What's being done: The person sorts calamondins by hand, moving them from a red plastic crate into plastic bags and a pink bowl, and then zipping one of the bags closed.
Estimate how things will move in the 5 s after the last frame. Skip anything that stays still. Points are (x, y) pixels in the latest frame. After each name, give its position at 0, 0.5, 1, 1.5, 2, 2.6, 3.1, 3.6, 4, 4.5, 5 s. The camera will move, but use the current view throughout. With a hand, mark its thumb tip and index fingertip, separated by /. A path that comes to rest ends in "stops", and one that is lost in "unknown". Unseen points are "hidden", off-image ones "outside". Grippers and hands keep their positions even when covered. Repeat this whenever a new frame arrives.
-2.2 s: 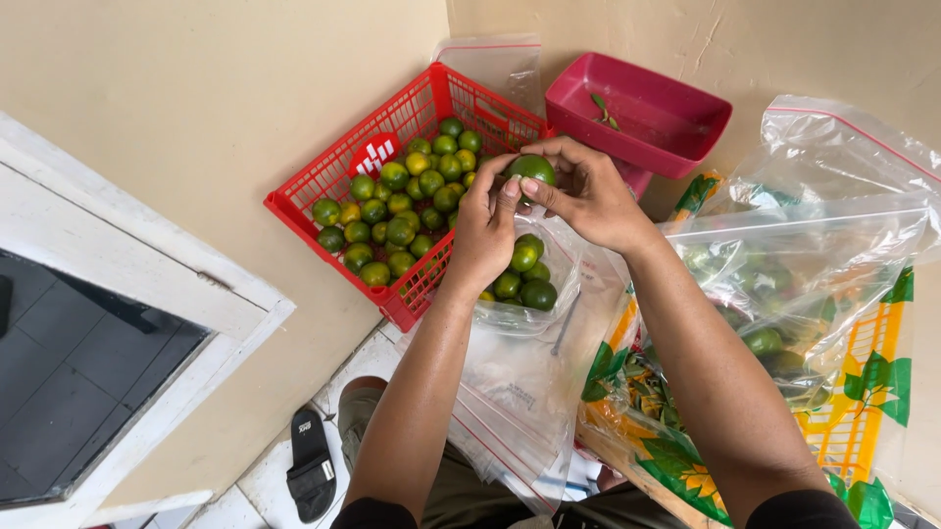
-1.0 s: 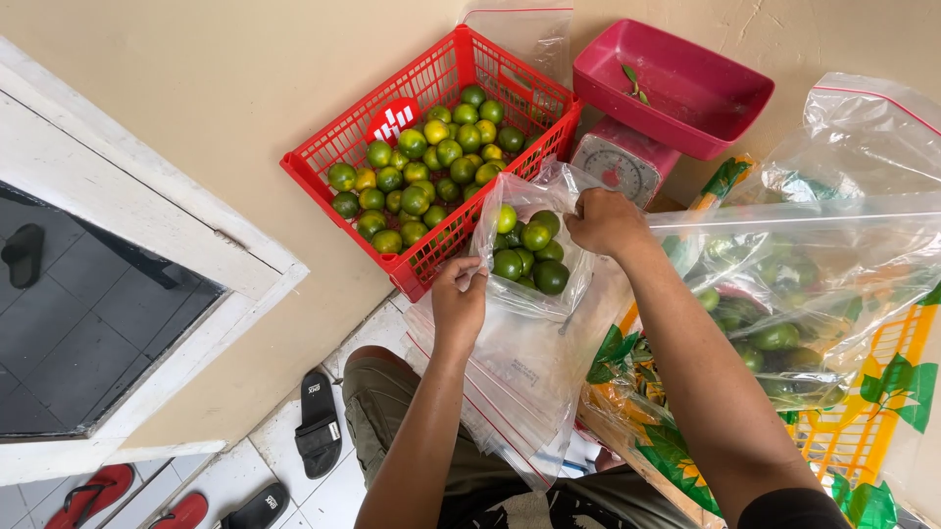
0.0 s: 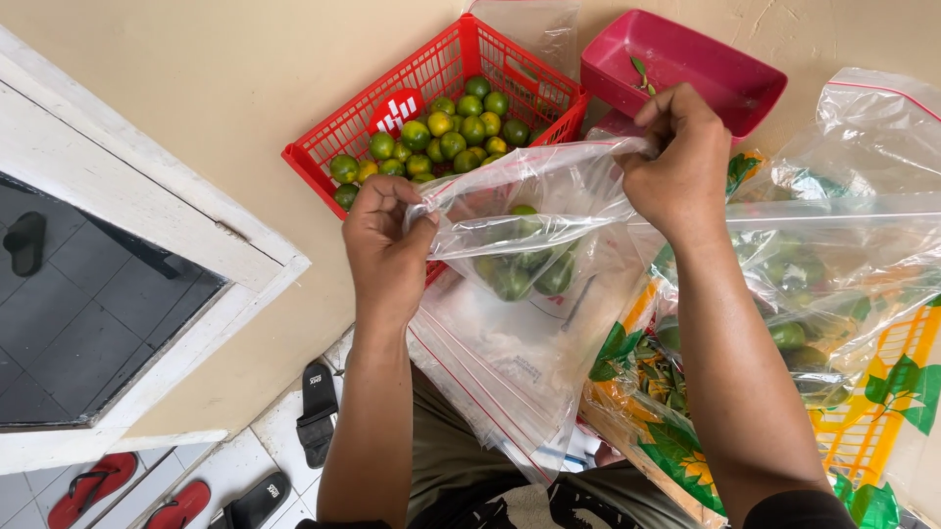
clear zip bag of calamondins: (526, 217) (535, 250) (532, 231) (524, 243) (524, 252) (518, 234) (528, 258) (522, 250) (527, 267) (528, 280) (526, 288)
left hand: (433, 216)/(416, 205) (448, 241)/(449, 221) (418, 221)/(421, 206) (433, 248)/(444, 242) (396, 258)/(417, 233) (363, 202)/(363, 198) (388, 295)/(353, 200) (383, 248)/(394, 243) (453, 235)/(441, 228) (443, 253)/(441, 260) (451, 262)/(445, 261)
right hand: (623, 159)/(645, 129) (587, 180)/(595, 171) (648, 170)/(617, 137) (636, 171)/(633, 160) (641, 169)/(639, 150) (654, 167)/(681, 137) (657, 243)/(658, 99) (665, 186)/(676, 178) (596, 167)/(609, 133) (480, 254)/(488, 245) (481, 256)/(483, 252)

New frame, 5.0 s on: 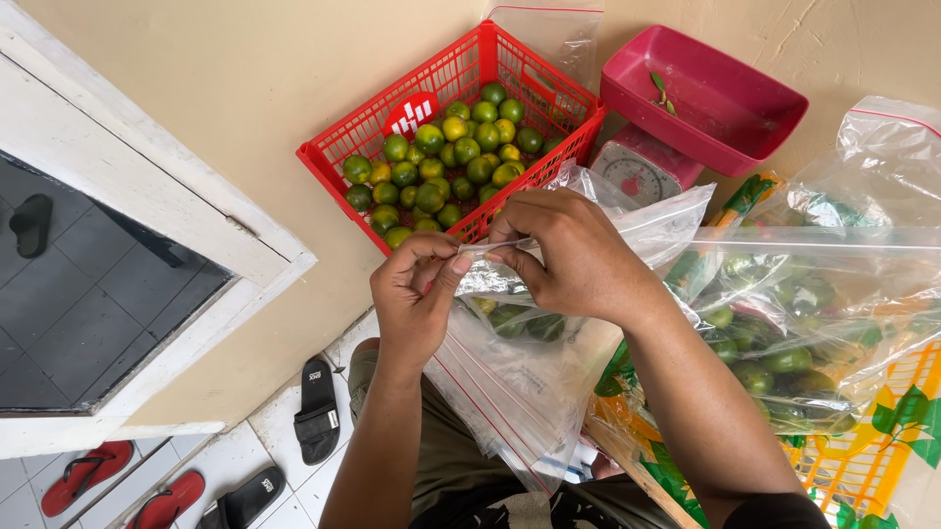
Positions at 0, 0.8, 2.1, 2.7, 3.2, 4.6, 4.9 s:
left hand: (464, 258)/(458, 257) (467, 261)/(466, 264) (470, 260)/(465, 263) (449, 264)/(447, 267) (457, 268)/(451, 273) (483, 285)/(483, 292) (492, 285)/(500, 281)
right hand: (495, 253)/(498, 249) (480, 254)/(482, 255) (486, 262)/(491, 259) (484, 259)/(490, 260) (503, 262)/(515, 259) (549, 275)/(564, 281) (555, 282)/(562, 278)

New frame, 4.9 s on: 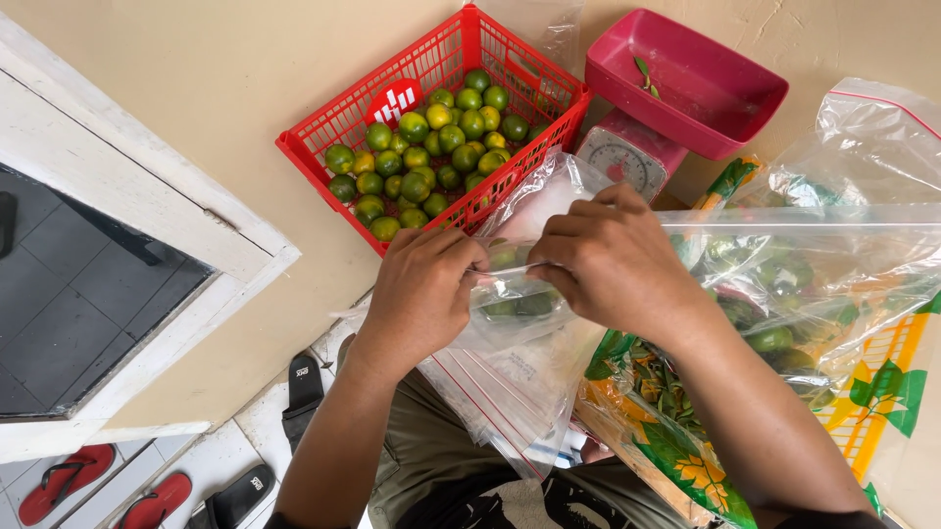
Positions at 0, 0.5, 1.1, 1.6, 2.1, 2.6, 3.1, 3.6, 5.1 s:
left hand: (475, 276)/(482, 272) (488, 277)/(496, 273) (502, 272)/(497, 272) (509, 266)/(510, 260) (519, 261)/(518, 255) (519, 263)/(516, 256) (509, 268)/(501, 261) (517, 279)/(516, 268) (474, 278)/(477, 274)
right hand: (536, 272)/(544, 268) (550, 266)/(557, 261) (560, 252)/(560, 248) (538, 265)/(542, 256) (530, 247)/(544, 254) (536, 250)/(540, 250) (545, 246)/(551, 251) (576, 257)/(577, 261) (552, 252)/(558, 257)

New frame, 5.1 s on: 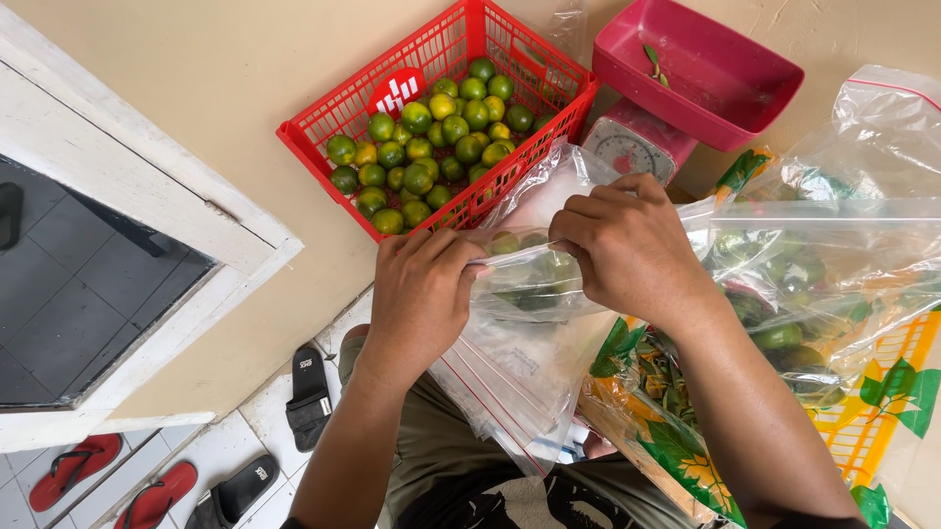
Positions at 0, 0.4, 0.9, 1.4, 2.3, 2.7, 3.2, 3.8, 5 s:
clear zip bag of calamondins: (535, 275) (531, 277) (540, 270) (558, 267) (522, 249) (533, 194) (809, 240) (819, 354) (786, 350)
left hand: (478, 267)/(480, 264) (473, 268)/(471, 265) (417, 259)/(416, 268) (496, 291)/(455, 224) (477, 288)/(473, 268) (453, 247)/(456, 230) (692, 247)/(688, 256) (749, 324)/(713, 288) (790, 370)/(799, 321)
right hand: (557, 242)/(563, 246) (536, 246)/(542, 250) (566, 220)/(571, 219) (669, 246)/(705, 195) (576, 283)/(557, 263) (611, 220)/(602, 239) outside/(936, 322) (817, 410)/(804, 453) (774, 363)/(798, 322)

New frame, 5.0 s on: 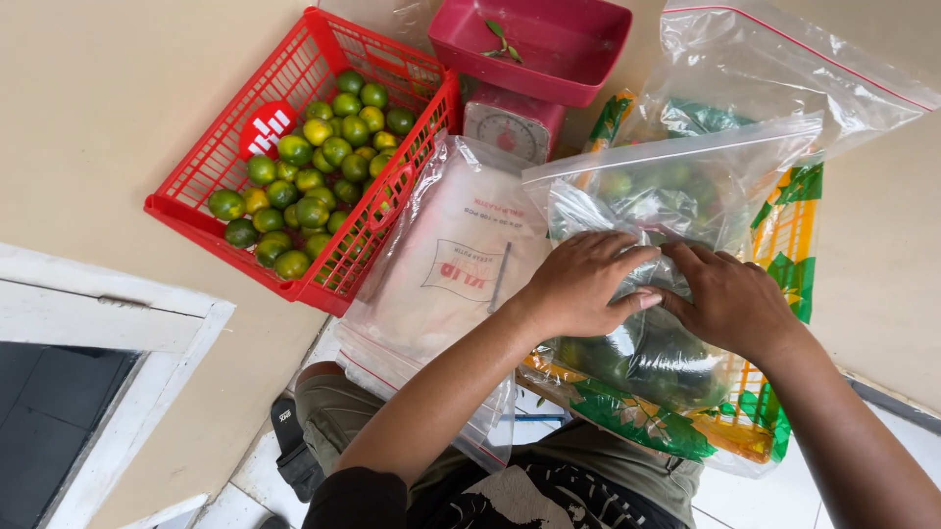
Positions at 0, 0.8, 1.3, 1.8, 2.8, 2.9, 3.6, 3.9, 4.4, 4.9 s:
clear zip bag of calamondins: (650, 279) (564, 248) stops
green calamondin: hidden hidden hidden (300, 160) (308, 131) stops
left hand: (654, 298)/(656, 249) (324, 181)/(325, 165) (313, 224)/(304, 219) (315, 250)/(312, 240) (252, 150)/(248, 127) (260, 153)/(257, 128) (248, 151)/(252, 133) (271, 150)/(258, 144) (282, 153)/(249, 134) (273, 160)/(257, 136)
right hand: (648, 294)/(664, 247) (440, 232)/(435, 185) (323, 220)/(299, 195) (292, 171)/(289, 140) (288, 136)/(290, 118) (291, 139)/(289, 120) (289, 119)/(287, 114) (289, 133)/(301, 111) (287, 135)/(293, 116) (295, 130)/(289, 117)

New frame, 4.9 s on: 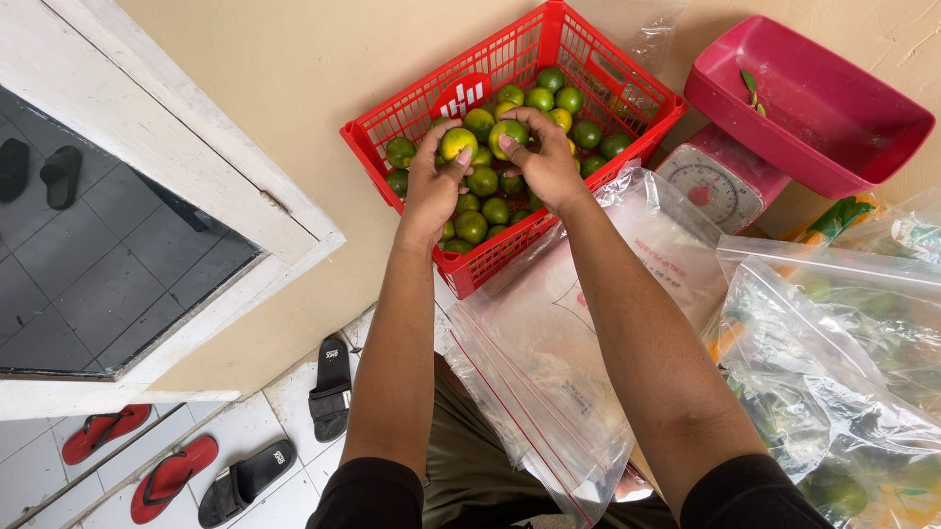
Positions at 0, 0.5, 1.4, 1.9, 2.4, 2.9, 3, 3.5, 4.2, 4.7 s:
green calamondin: (509, 138) (506, 141) (492, 143) (484, 140) (710, 27) (716, 82) (717, 80) (721, 76) (739, 61) (739, 61)
left hand: (466, 150)/(460, 121) (472, 162)/(456, 143) (460, 141)/(465, 136) (467, 143)/(473, 131) (648, 88)/(655, 58) (695, 119)/(694, 87) (692, 118)/(695, 93) (662, 141)/(702, 93) (463, 169)/(471, 145) (439, 220)/(441, 210)
right hand: (501, 130)/(498, 115) (499, 132)/(501, 117) (483, 134)/(495, 122) (476, 138)/(488, 111) (690, 35)/(716, 0) (711, 86)/(733, 70) (717, 77)/(736, 68) (743, 73)/(741, 53) (507, 116)/(491, 101) (485, 203)/(473, 167)

